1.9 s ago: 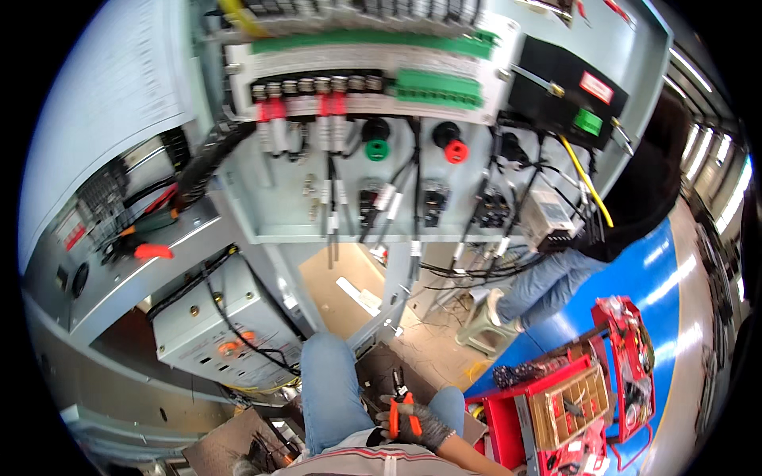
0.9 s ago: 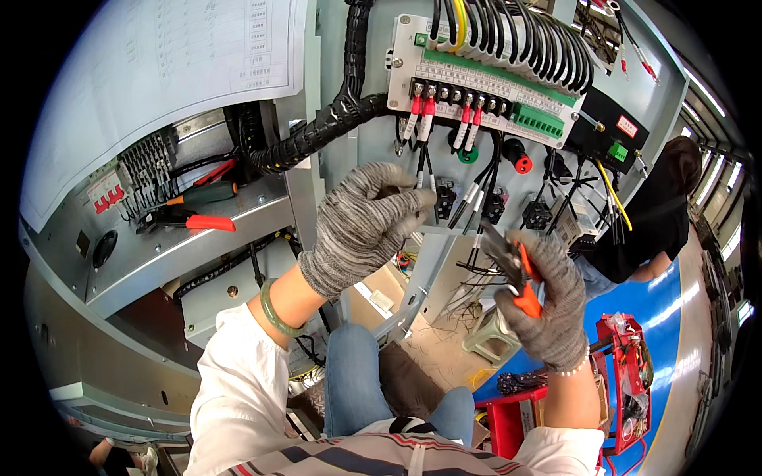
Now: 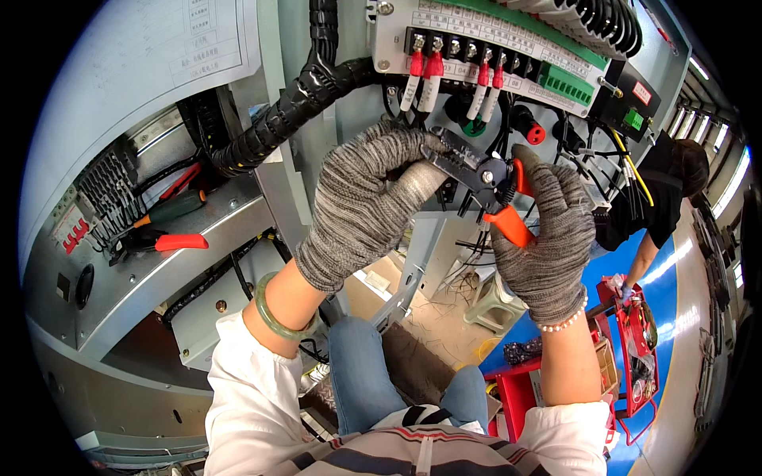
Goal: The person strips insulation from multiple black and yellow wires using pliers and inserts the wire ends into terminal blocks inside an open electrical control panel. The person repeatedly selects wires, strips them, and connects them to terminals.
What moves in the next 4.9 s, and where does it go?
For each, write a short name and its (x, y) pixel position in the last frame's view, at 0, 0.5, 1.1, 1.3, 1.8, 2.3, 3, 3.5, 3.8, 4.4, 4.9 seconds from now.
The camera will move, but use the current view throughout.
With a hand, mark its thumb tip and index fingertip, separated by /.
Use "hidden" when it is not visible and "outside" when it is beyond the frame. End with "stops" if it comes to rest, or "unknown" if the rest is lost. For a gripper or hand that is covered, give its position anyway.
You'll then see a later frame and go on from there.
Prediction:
orange-handled wire stripper: (493, 188) (497, 180) (499, 178) (499, 179) (499, 183) (503, 189) (527, 215) (517, 210) (499, 194) (496, 190) (494, 186)
short black wire with white sleeve: (429, 148) (428, 137) (432, 133) (432, 136) (436, 138) (451, 152) hidden hidden hidden hidden hidden
left hand: (443, 173)/(443, 149) (439, 165)/(438, 143) (445, 168)/(438, 142) (447, 172)/(439, 146) (453, 173)/(444, 142) (454, 179)/(442, 143) (423, 191)/(444, 175) (448, 178)/(451, 155) (446, 173)/(447, 148) (449, 172)/(448, 145) (455, 174)/(447, 147)
right hand: (495, 216)/(520, 155) (499, 216)/(518, 152) (503, 217)/(520, 154) (502, 218)/(514, 162) (496, 228)/(512, 171) (500, 236)/(518, 179) (533, 246)/(548, 194) (518, 235)/(545, 176) (508, 226)/(527, 165) (505, 223)/(522, 166) (502, 223)/(516, 174)

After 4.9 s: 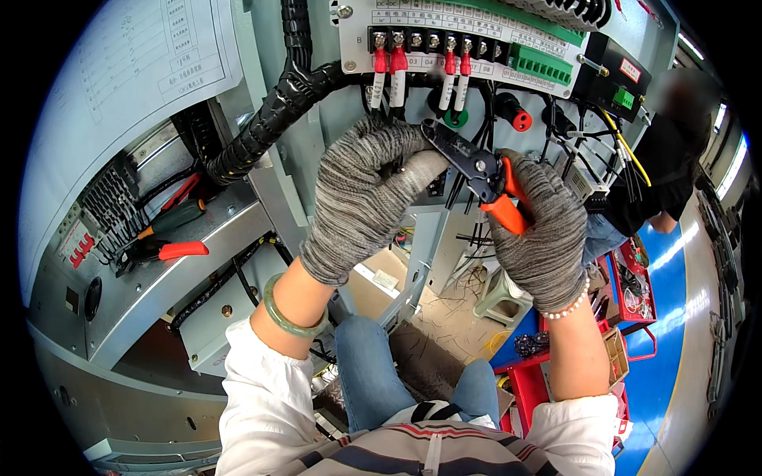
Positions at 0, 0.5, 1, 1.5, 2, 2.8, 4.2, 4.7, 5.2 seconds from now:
orange-handled wire stripper: (485, 176) (486, 177) (511, 182) (516, 246) (508, 252) (484, 231) (476, 232) (505, 242) (496, 225)
pair of long black wires with white sleeves: hidden hidden hidden (396, 193) (406, 197) (412, 197) (411, 200) (415, 220) (414, 197)
left hand: (441, 166)/(431, 140) (444, 163)/(428, 140) (449, 165)/(436, 142) (377, 250)/(398, 221) (392, 248)/(417, 229) (434, 223)/(425, 203) (443, 224)/(422, 213) (442, 248)/(425, 214) (410, 216)/(415, 192)
right hand: (495, 212)/(506, 162) (490, 216)/(509, 162) (511, 209)/(527, 160) (510, 271)/(526, 219) (513, 266)/(520, 221) (488, 258)/(509, 191) (483, 263)/(487, 211) (497, 267)/(516, 215) (504, 249)/(513, 187)

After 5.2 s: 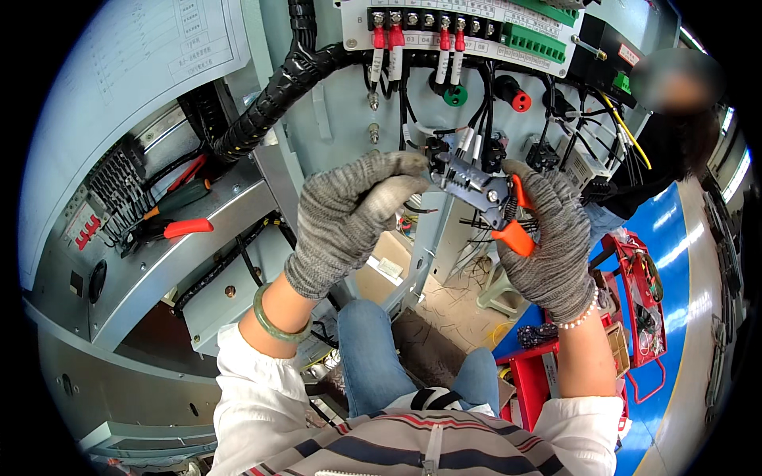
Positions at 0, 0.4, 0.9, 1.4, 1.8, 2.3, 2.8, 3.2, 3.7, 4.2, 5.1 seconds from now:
orange-handled wire stripper: (497, 205) (484, 197) (477, 198) (480, 198) (455, 210) (469, 217) (524, 234) (531, 258) (548, 235) (551, 209) (554, 192)
pair of long black wires with white sleeves: (414, 173) (414, 165) (412, 168) (414, 164) (408, 153) (410, 159) (409, 167) stops
bunch of black wires with white sleeves: (470, 143) (470, 143) (470, 143) (470, 143) (470, 143) (470, 143) (470, 143) (470, 143) (486, 146) (518, 153) (517, 139)
left hand: (411, 193)/(416, 170) (429, 193)/(425, 172) (429, 196)/(431, 177) (431, 192)/(432, 181) (420, 198)/(413, 189) (433, 208)/(415, 183) (399, 211)/(393, 186) (463, 230)/(454, 188) (490, 188)/(496, 158) (512, 166)/(517, 141) (503, 152)/(512, 131)
right hand: (505, 230)/(513, 167) (496, 227)/(506, 159) (491, 231)/(498, 159) (491, 231)/(499, 169) (467, 251)/(474, 196) (476, 251)/(490, 191) (524, 257)/(538, 206) (530, 279)/(547, 231) (544, 258)/(567, 210) (552, 234)/(568, 185) (561, 218)/(576, 167)

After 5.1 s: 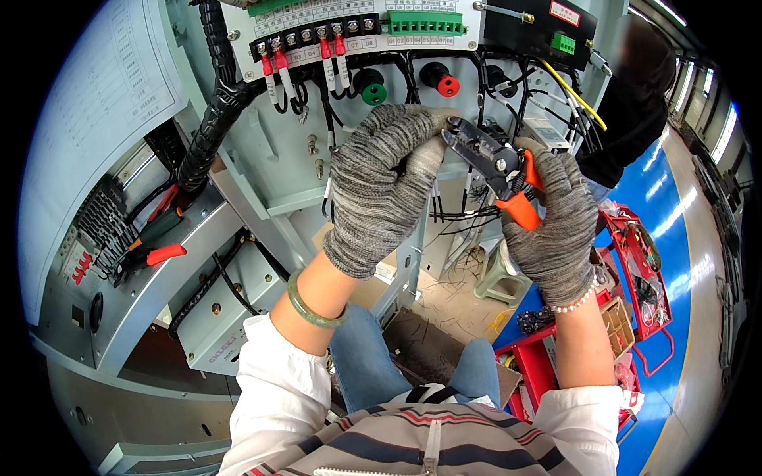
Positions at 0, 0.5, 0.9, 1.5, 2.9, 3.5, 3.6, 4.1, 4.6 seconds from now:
orange-handled wire stripper: (505, 174) (482, 157) (486, 155) (484, 163) (496, 164) (481, 156) (476, 151) (474, 147) (479, 154)
bunch of black wires with white sleeves: (438, 126) (427, 115) (426, 112) (432, 120) (411, 129) (416, 114) (412, 111) (413, 105) (423, 112)
left hand: (432, 142)/(440, 118) (438, 140)/(435, 122) (438, 139)/(432, 118) (445, 142)/(433, 124) (399, 168)/(402, 140) (419, 129)/(414, 113) (425, 131)/(419, 112) (430, 130)/(423, 111) (440, 137)/(425, 118)
right hand: (518, 199)/(523, 144) (478, 195)/(505, 129) (486, 193)/(507, 130) (478, 198)/(498, 147) (492, 209)/(511, 153) (490, 190)/(500, 131) (489, 184)/(500, 126) (486, 184)/(493, 126) (476, 193)/(491, 145)

